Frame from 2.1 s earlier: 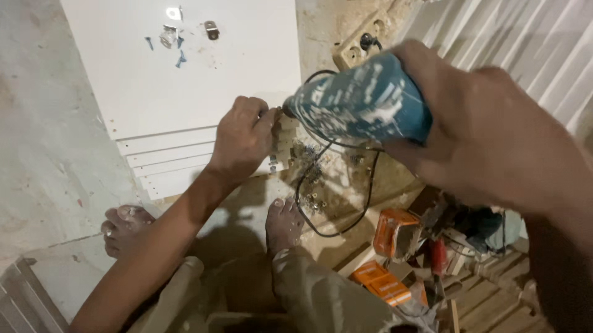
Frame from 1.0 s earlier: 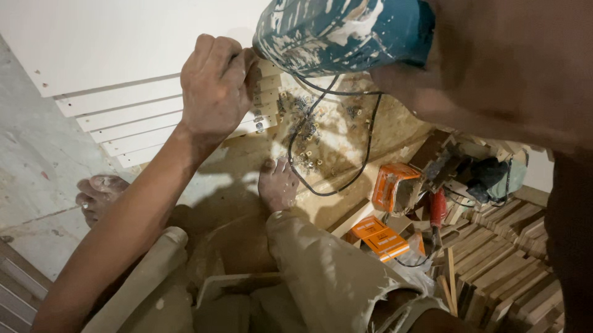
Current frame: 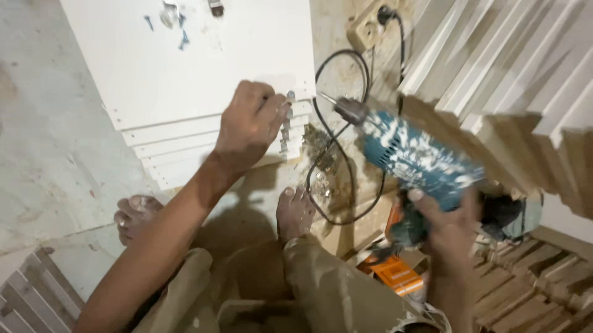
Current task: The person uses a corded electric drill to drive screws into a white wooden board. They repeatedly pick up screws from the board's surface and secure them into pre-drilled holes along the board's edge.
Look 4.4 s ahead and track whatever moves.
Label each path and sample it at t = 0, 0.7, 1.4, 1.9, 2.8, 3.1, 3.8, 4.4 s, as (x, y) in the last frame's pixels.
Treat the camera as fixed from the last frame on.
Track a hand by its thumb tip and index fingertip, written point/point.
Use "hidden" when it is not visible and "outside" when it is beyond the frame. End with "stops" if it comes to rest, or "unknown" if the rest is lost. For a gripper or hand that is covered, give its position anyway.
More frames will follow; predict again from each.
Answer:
teal corded electric drill: (412, 159) (361, 180) (344, 202) stops
small metal angle bracket: (217, 8) (201, 134) (190, 223) (176, 203) (182, 184) (185, 181) (189, 182) (193, 180)
small blue screw: hidden hidden (224, 12) (224, 12) (224, 12) (232, 23) (373, 129) (358, 123)
left hand: (289, 102)/(280, 99) (220, 33)/(229, 25) (195, 208)/(198, 212) (186, 194)/(186, 199) (186, 190)/(184, 186) (183, 195)/(189, 186) (184, 188)/(181, 188) (190, 185)/(188, 185)
right hand: (416, 191)/(444, 166) (360, 196)/(363, 206) (203, 220)/(196, 210) (192, 201)/(184, 197) (199, 178)/(204, 171) (228, 26)/(218, 13) (374, 129)/(373, 127) (360, 122)/(358, 126)

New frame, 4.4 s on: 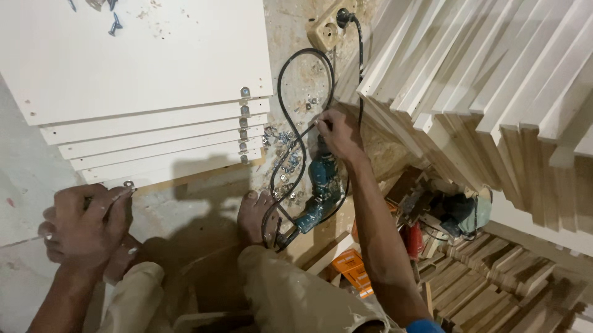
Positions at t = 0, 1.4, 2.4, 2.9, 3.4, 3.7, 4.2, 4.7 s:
teal corded electric drill: (323, 180) (324, 181) (179, 216) (169, 229) (165, 232) (157, 236) (145, 248) (139, 255)
left hand: (127, 191)/(124, 191) (130, 195)/(131, 185) (117, 192)/(117, 193) (119, 195)/(120, 192) (121, 194)/(123, 192) (120, 194)/(121, 189) (122, 192)/(122, 188) (113, 194)/(115, 196)
right hand: (319, 121)/(317, 125) (338, 221)/(365, 168) (221, 245)/(195, 191) (216, 259)/(178, 202) (212, 261)/(171, 208) (207, 266)/(162, 213) (191, 254)/(133, 224) (187, 250)/(132, 230)

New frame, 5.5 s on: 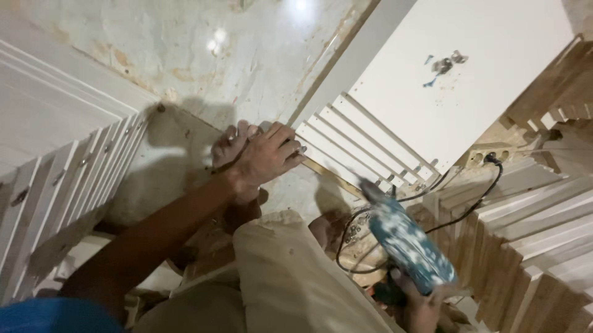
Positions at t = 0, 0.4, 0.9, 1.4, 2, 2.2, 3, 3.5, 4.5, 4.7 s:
teal corded electric drill: (406, 242) (391, 247) (399, 234) (359, 208) (360, 209) (360, 209) (339, 207) (334, 211) (387, 235) (393, 227)
left hand: (305, 155)/(297, 146) (295, 159)/(287, 152) (299, 149)/(303, 147) (295, 149)/(300, 146) (294, 151)/(299, 148) (294, 151)/(300, 147) (297, 154)/(300, 147) (299, 151)/(298, 148) (309, 149)/(307, 149) (293, 149)/(293, 142)
right hand: (387, 285)/(398, 269) (383, 267)/(378, 259) (401, 268)/(424, 237) (369, 244)/(380, 202) (368, 244)/(381, 203) (368, 245)/(380, 202) (353, 252)/(351, 193) (365, 233)/(332, 193) (383, 250)/(370, 241) (373, 230)/(373, 236)

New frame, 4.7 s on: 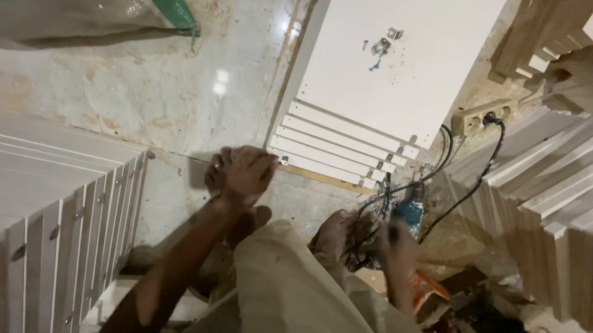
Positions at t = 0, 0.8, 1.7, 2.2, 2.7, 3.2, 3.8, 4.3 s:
teal corded electric drill: (408, 216) (408, 231) stops
small metal angle bracket: (378, 48) (378, 48) (378, 48) (378, 48) (391, 49) (316, 182) (294, 152) (294, 151)
left hand: (276, 164)/(275, 158) (280, 160)/(283, 158) (283, 166)/(276, 164) (368, 97)/(377, 84) (390, 55)/(399, 50) (315, 178)/(314, 175) (292, 157)/(286, 155) (289, 156)/(285, 155)
right hand: (381, 224)/(384, 230) (292, 167)/(288, 162) (292, 167)/(290, 163) (401, 193)/(402, 182) (406, 179)/(409, 171) (325, 187)/(325, 177) (304, 162)/(301, 155) (303, 162)/(301, 156)

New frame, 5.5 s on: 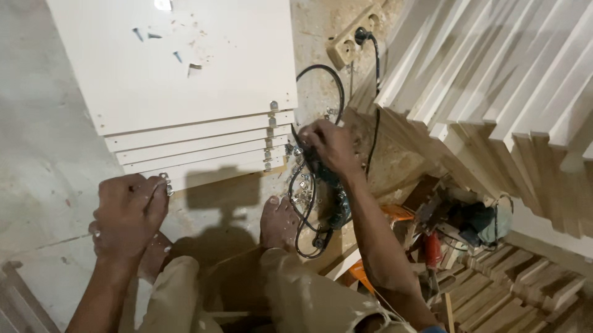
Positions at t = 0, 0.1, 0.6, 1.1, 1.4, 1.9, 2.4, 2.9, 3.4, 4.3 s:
teal corded electric drill: (332, 185) (332, 185) (332, 185) (332, 185) (348, 182) (343, 176) (306, 196) (211, 213) (206, 212) (195, 216)
small metal angle bracket: (164, 176) (163, 176) (165, 175) (165, 176) (164, 177) (157, 182) (155, 181) (152, 183) (152, 182) (163, 176)
left hand: (161, 184)/(161, 179) (161, 184)/(162, 178) (163, 180)/(163, 178) (163, 183)/(167, 179) (162, 182)/(161, 181) (158, 189)/(161, 184) (150, 187)/(147, 184) (145, 187)/(144, 186) (145, 187)/(146, 186) (161, 183)/(161, 177)
right hand: (306, 132)/(305, 134) (300, 135)/(301, 136) (302, 142)/(301, 138) (330, 146)/(328, 143) (348, 197)/(358, 193) (346, 198)/(344, 191) (336, 222)/(346, 164) (264, 234)/(246, 180) (263, 236)/(238, 184) (238, 233)/(204, 188)

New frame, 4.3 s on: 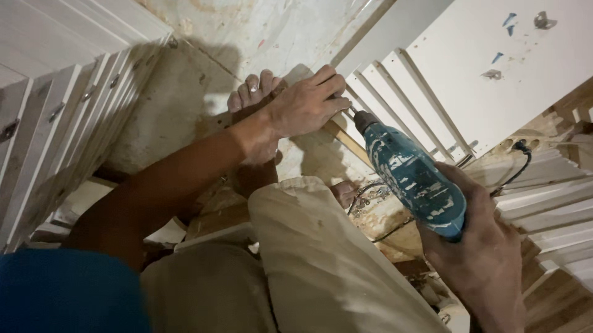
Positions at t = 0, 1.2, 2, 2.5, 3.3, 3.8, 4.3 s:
teal corded electric drill: (412, 178) (431, 197) (405, 210) (413, 205) stops
small metal angle bracket: (492, 74) (492, 74) (492, 74) (411, 119) (367, 89) stops
left hand: (343, 106)/(346, 102) (344, 108)/(341, 103) (530, 65)/(545, 50) (438, 128)/(436, 129) (360, 89)/(368, 86) (363, 95)/(356, 90) (365, 96)/(369, 92)
right hand: (423, 217)/(447, 169) (431, 232)/(458, 197) (401, 225)/(390, 208) (414, 196)/(422, 193) (373, 102)/(375, 95) (378, 107)/(383, 98) (507, 62)/(507, 60)

